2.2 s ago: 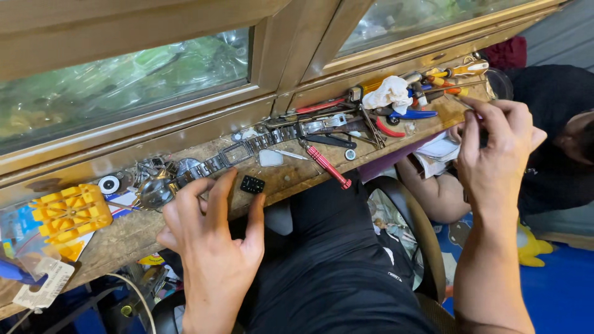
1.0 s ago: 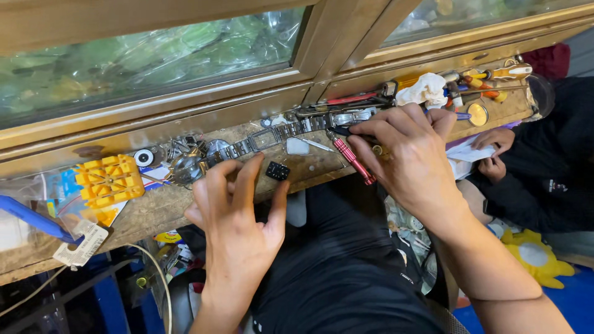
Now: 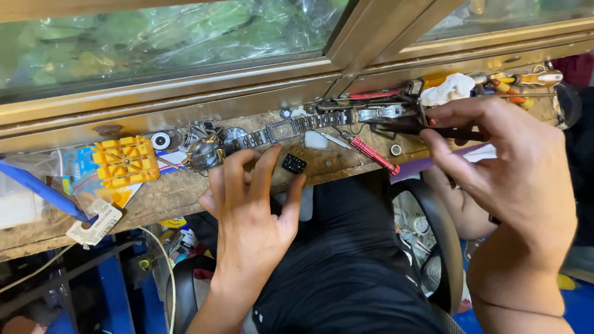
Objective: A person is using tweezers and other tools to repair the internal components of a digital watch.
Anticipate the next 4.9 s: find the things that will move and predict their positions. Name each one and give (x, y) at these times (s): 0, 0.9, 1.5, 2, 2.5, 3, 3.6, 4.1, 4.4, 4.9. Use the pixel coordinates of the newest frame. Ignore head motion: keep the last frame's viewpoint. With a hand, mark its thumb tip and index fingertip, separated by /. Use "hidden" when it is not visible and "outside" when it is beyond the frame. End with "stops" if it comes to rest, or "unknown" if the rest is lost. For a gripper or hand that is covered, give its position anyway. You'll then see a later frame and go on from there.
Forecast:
black tweezers: (434, 132) (414, 130) (383, 156) (353, 164) stops
right hand: (424, 134)/(437, 118) (393, 134)/(417, 96) (358, 155)/(370, 148) (334, 162)/(343, 158) stops

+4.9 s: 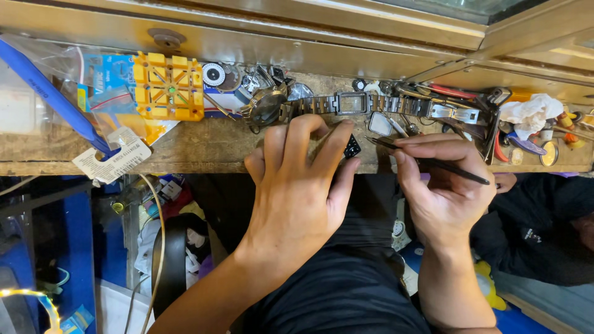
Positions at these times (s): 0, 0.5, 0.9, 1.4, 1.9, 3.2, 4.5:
black tweezers: (431, 161) (436, 159) (447, 154) (433, 169) (442, 158) (443, 150) (409, 180)
left hand: (355, 162)/(348, 131) (355, 163)/(349, 130) (318, 140)/(336, 106) (258, 81)/(379, 56) (261, 84)/(417, 71) (276, 81)/(423, 75) (341, 163)/(342, 134)
right hand: (400, 150)/(415, 152) (403, 150)/(419, 150) (414, 142)/(432, 145) (391, 167)/(410, 162) (411, 164)/(426, 155) (414, 155)/(419, 150) (385, 183)/(392, 177)

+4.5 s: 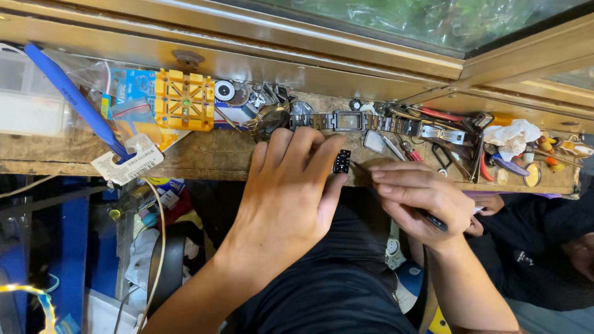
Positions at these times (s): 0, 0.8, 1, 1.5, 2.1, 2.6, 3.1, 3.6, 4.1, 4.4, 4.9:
black tweezers: (401, 194) (389, 195) (388, 196) (387, 196) (387, 197) (390, 195) (413, 174) (420, 173) (414, 158) (393, 166) (381, 180)
right hand: (378, 196)/(385, 191) (376, 198)/(379, 194) (375, 201)/(378, 195) (373, 201)/(375, 196) (375, 203)/(374, 197) (376, 201)/(379, 194) (386, 162)/(401, 164) (395, 164)/(406, 161) (408, 158)/(412, 147) (389, 168)/(395, 155) (370, 176)/(371, 163)

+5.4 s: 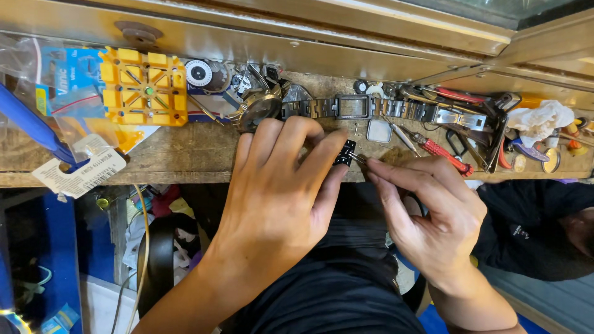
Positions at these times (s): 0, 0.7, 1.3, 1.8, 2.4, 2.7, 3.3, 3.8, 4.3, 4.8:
black tweezers: (385, 176) (382, 177) (381, 176) (383, 176) (383, 176) (381, 176) (371, 175) (370, 176) (372, 176) (394, 167)
right hand: (375, 172)/(376, 162) (371, 171)/(372, 161) (372, 172)/(372, 160) (372, 170)/(371, 158) (374, 171)/(373, 159) (375, 172)/(371, 160) (377, 172)/(368, 161) (377, 173)/(365, 162) (379, 174)/(365, 161) (391, 167)/(391, 150)

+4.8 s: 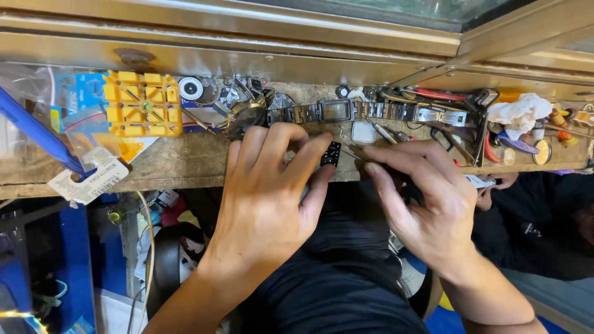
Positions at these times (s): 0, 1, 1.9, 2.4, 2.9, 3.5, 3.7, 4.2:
black tweezers: (376, 165) (388, 146) (368, 135) (427, 155) (421, 172) (425, 176) (424, 181) (407, 182)
small watch crown and stem: (341, 133) (341, 133) (354, 136) (363, 138) (352, 143) (355, 145) (357, 146) (352, 150)
left hand: (328, 165)/(328, 144) (331, 167)/(320, 142) (332, 172)/(324, 145) (324, 167)/(328, 144) (312, 157)/(324, 144) (310, 158)/(324, 145) (311, 158)/(323, 147) (322, 163)/(321, 127)
right hand: (373, 165)/(372, 149) (356, 142)/(351, 126) (357, 148)/(352, 125) (367, 138)/(385, 122) (366, 150)/(399, 141) (370, 155)/(408, 150) (373, 157)/(409, 152) (363, 160)/(386, 151)

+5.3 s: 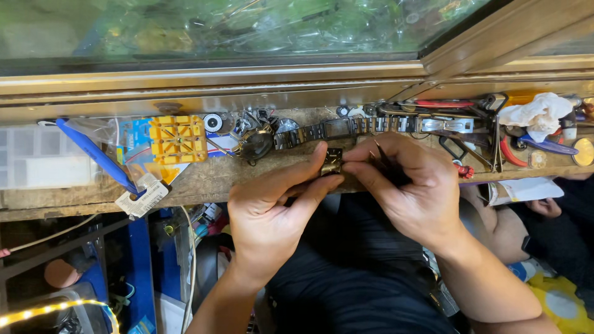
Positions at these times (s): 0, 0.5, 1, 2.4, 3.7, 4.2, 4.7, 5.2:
black tweezers: (390, 165) (392, 166) (395, 169) (386, 171) (396, 170) (411, 170) (414, 167) (416, 170)
black rectangular watch dial with movement: (331, 162) (331, 163) (330, 161) (331, 163) (344, 172) (356, 174) stops
left hand: (337, 182)/(321, 152) (338, 184)/(322, 151) (336, 179)/(318, 149) (339, 182)/(324, 155) (348, 196)/(332, 152) (359, 196)/(351, 156) (358, 193)/(346, 154) (356, 194)/(346, 155)
right hand: (347, 162)/(352, 157) (345, 165)/(353, 161) (347, 165)/(352, 159) (351, 162)/(353, 160) (361, 173)/(369, 165) (380, 172)/(388, 167) (385, 172)/(396, 167) (385, 175)/(395, 168)

